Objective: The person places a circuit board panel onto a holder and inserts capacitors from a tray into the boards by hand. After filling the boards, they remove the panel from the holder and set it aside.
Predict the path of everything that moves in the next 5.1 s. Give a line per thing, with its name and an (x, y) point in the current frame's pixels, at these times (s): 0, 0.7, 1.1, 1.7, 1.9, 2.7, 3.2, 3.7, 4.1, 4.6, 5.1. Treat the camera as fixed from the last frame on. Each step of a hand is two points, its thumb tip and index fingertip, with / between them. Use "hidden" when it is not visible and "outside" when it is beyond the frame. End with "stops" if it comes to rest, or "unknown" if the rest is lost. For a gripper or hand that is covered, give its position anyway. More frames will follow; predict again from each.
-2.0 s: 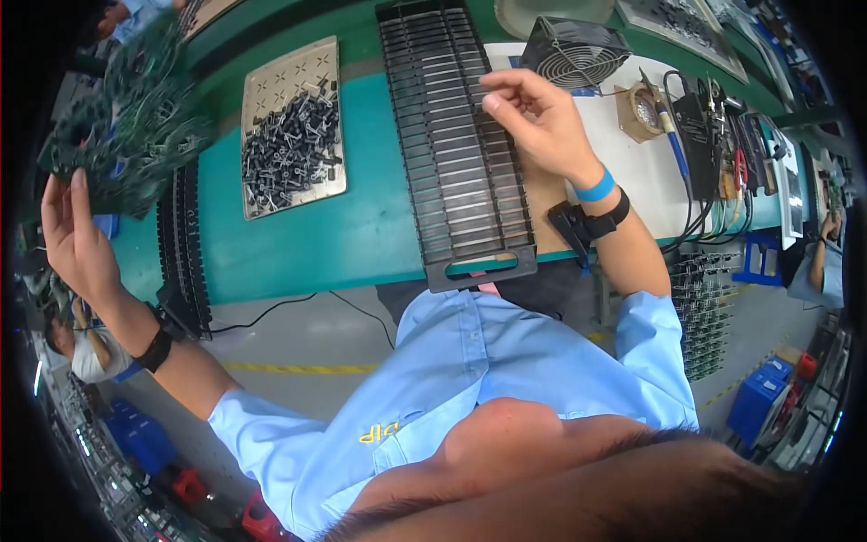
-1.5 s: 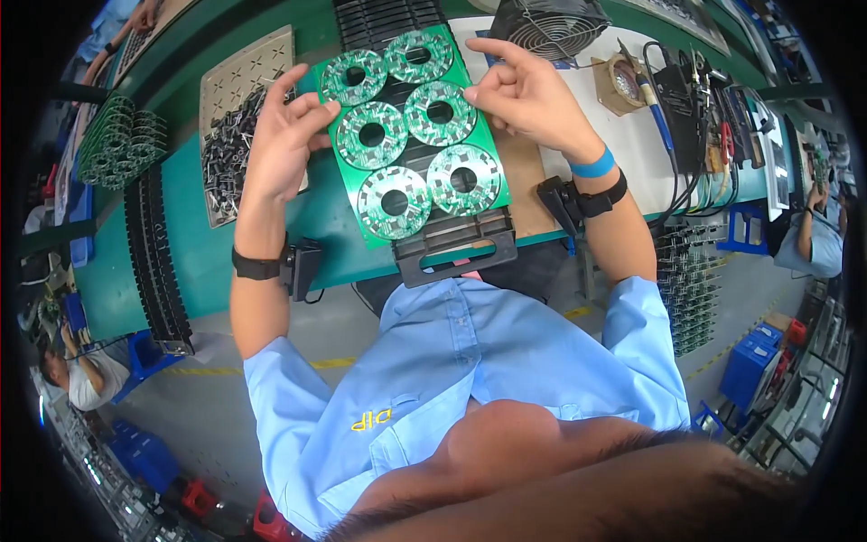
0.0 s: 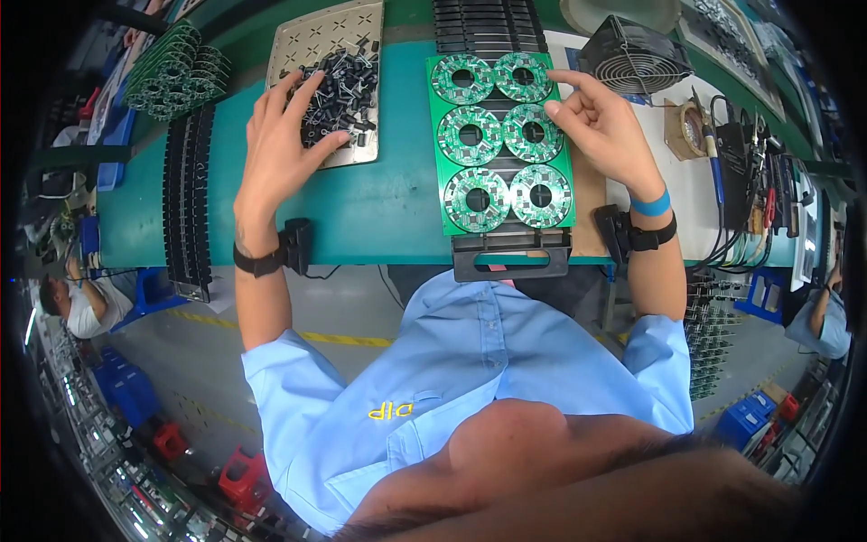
handful of black capacitors: hidden (316, 106) (318, 102) (302, 81) (297, 71) (617, 147) (609, 150) stops
black capacitor with wire leads: hidden hidden hidden hidden hidden hidden hidden (621, 181) (619, 186) (574, 223) (535, 218)
left hand: (335, 129)/(314, 78) (324, 120)/(323, 88) (325, 115)/(327, 90) (304, 95)/(305, 73) (301, 88)/(303, 65) (607, 154)/(620, 136) (501, 166)/(515, 134) (324, 154)/(323, 141) (327, 149)/(331, 139) (329, 152)/(334, 141) (333, 153)/(335, 143)
right hand: (550, 110)/(548, 78) (546, 107)/(543, 77) (548, 106)/(545, 77) (543, 106)/(542, 77) (545, 105)/(543, 77) (602, 178)/(637, 120) (619, 187)/(629, 156) (612, 187)/(618, 178) (614, 193)/(618, 185) (567, 235)/(573, 218) (538, 227)/(538, 213)

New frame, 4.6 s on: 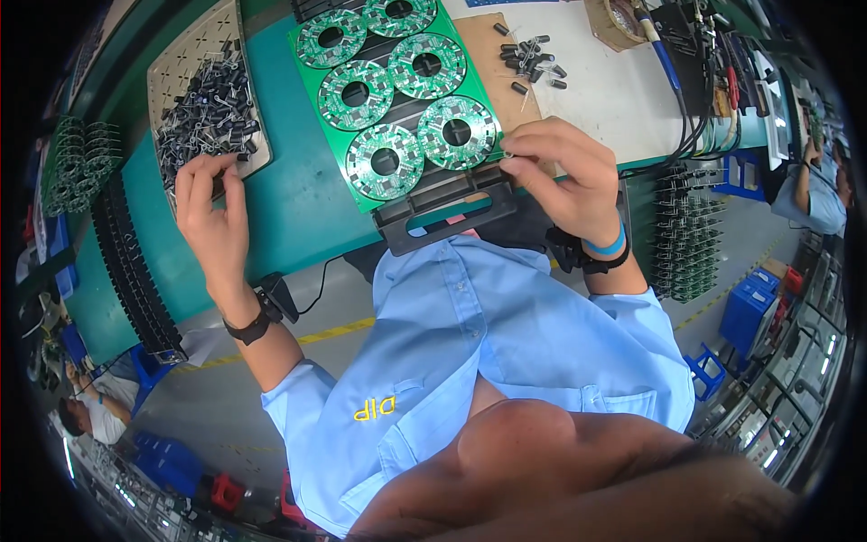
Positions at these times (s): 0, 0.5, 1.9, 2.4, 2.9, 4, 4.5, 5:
black capacitor with wire leads: (511, 152) (460, 161) (453, 157) (454, 154) (445, 155) (456, 153) stops
black capacitor with wire leads: (240, 157) (241, 158) (389, 168) (397, 164) (397, 166) (388, 155) (381, 146) (388, 147)
left hand: (228, 169)/(228, 156) (233, 169)/(230, 158) (378, 182)/(379, 168) (391, 177)/(390, 163) (391, 181)/(393, 167) (382, 166)/(384, 153) (374, 155)/(376, 141) (379, 158)/(383, 142)
right hand: (508, 166)/(508, 146) (469, 167)/(463, 153) (467, 162)/(457, 152) (468, 164)/(456, 150) (477, 166)/(449, 151) (537, 114)/(543, 88) (516, 111)/(517, 89) (513, 112)/(516, 98)

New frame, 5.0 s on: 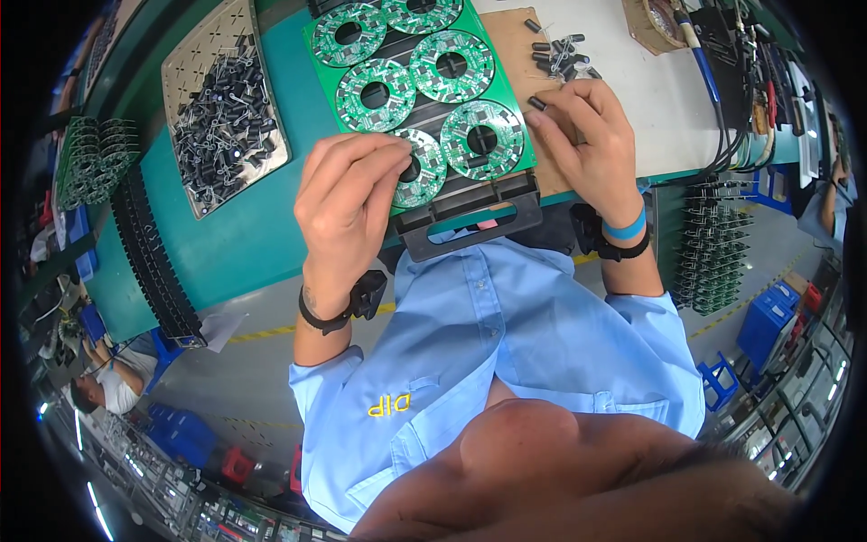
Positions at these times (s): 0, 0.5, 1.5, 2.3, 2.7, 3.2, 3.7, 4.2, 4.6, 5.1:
black capacitor with wire leads: (536, 103) (546, 104) (503, 137) (477, 166) (473, 168) (470, 168) stops
black capacitor with wire leads: hidden hidden hidden hidden hidden hidden (234, 130) (237, 123) (256, 120) (251, 121)
left hand: (399, 160)/(403, 145) (406, 163)/(416, 145) (413, 150)/(419, 137) (371, 149)/(358, 110) (252, 129)/(231, 111) (249, 130)/(242, 122) (239, 127)/(236, 125) (238, 124)/(232, 123) (250, 125)/(240, 120) (248, 133)/(241, 120)
right hand: (541, 114)/(545, 99) (548, 111)/(551, 98) (530, 142)/(508, 126) (494, 179)/(484, 165) (487, 178)/(477, 165) (486, 184)/(473, 166) (487, 179)/(472, 164) (486, 186)/(470, 167) (483, 190)/(470, 171) (509, 153)/(507, 135)

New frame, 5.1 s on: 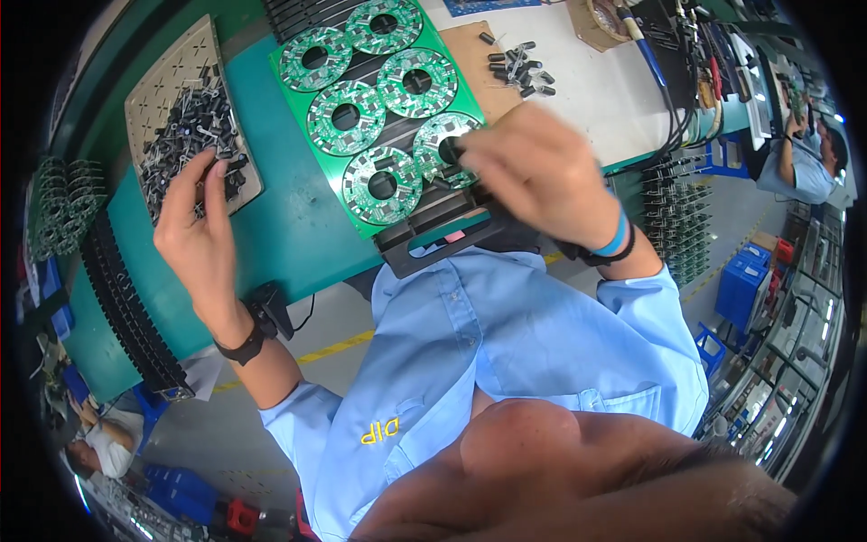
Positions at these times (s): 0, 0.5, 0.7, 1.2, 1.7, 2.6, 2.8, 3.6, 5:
black capacitor with wire leads: (221, 153) (375, 156) (375, 149) (386, 155) (383, 157) (394, 159) (392, 160) (393, 159) (411, 152)
black capacitor with wire leads: hidden (504, 87) (510, 91) (507, 117) (511, 118) (506, 122) (505, 122) (517, 120) (462, 105)
left hand: (219, 166)/(211, 152) (360, 166)/(362, 149) (368, 159)/(367, 144) (379, 164)/(379, 151) (377, 165)/(380, 152) (383, 168)/(389, 153) (381, 168)/(387, 154) (383, 168)/(388, 151) (401, 162)/(404, 151)
right hand: (478, 161)/(475, 143) (512, 96)/(508, 84) (516, 94)/(514, 83) (511, 126)/(505, 108) (513, 125)/(508, 106) (507, 132)/(503, 111) (508, 133)/(504, 111) (518, 130)/(513, 110) (474, 115)/(454, 95)

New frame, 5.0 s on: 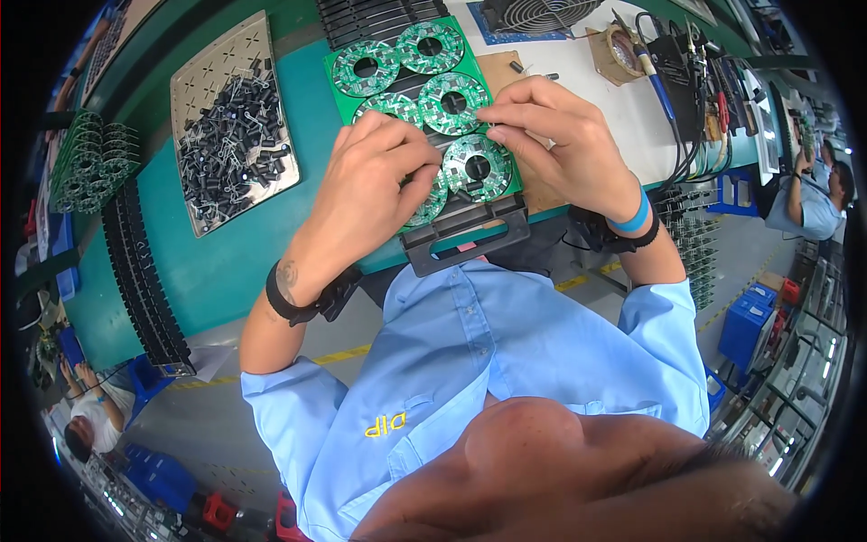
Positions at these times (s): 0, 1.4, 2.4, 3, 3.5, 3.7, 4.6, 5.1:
black capacitor with wire leads: (488, 125) (458, 120) stops
black capacitor with wire leads: hidden hidden (245, 91) (254, 82) (380, 89) (406, 88) (402, 124) (392, 116)
left hand: (428, 172)/(432, 162) (256, 104)/(252, 95) (243, 99)/(241, 78) (250, 93)/(254, 72) (360, 97)/(376, 73) (394, 99)/(406, 81) (394, 133)/(401, 118) (384, 123)/(390, 109)
right hand: (497, 135)/(482, 115) (472, 127)/(460, 115) (473, 127)/(461, 113) (470, 127)/(454, 115) (467, 127)/(457, 113) (469, 126)/(459, 113) (479, 131)/(454, 121) (512, 124)/(499, 98)

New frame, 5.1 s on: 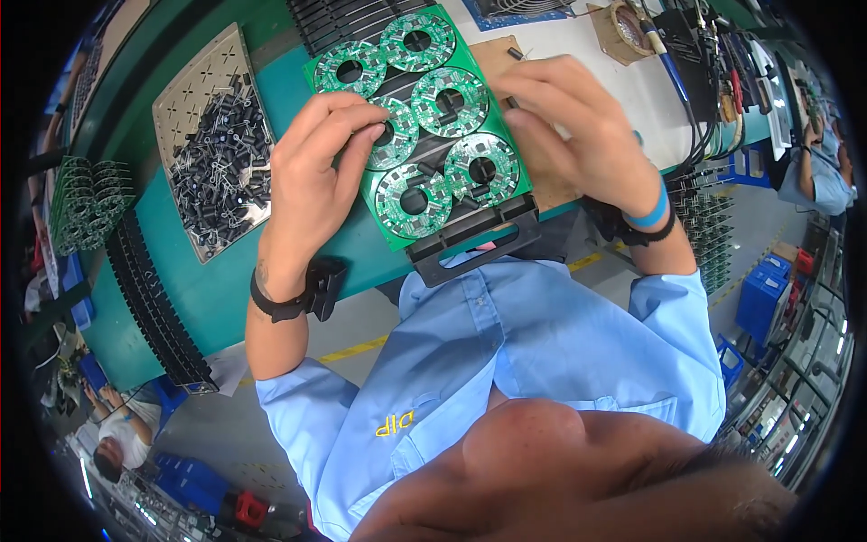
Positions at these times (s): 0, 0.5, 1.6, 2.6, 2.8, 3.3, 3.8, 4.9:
black capacitor with wire leads: hidden (550, 107) (552, 105) (556, 114) (560, 112) (544, 105) (466, 112) (467, 133)
left hand: (375, 129)/(380, 114) (368, 120)/(374, 104) (375, 130)/(382, 107) (380, 134)/(388, 113) (381, 135)/(388, 114) (386, 127)/(391, 110) (392, 129)/(394, 110) (249, 116)/(244, 106)
right hand: (515, 119)/(499, 93) (546, 116)/(545, 91) (550, 114)/(551, 93) (560, 124)/(564, 108) (569, 124)/(572, 107) (550, 113)/(536, 91) (475, 122)/(466, 105) (484, 148)/(468, 127)

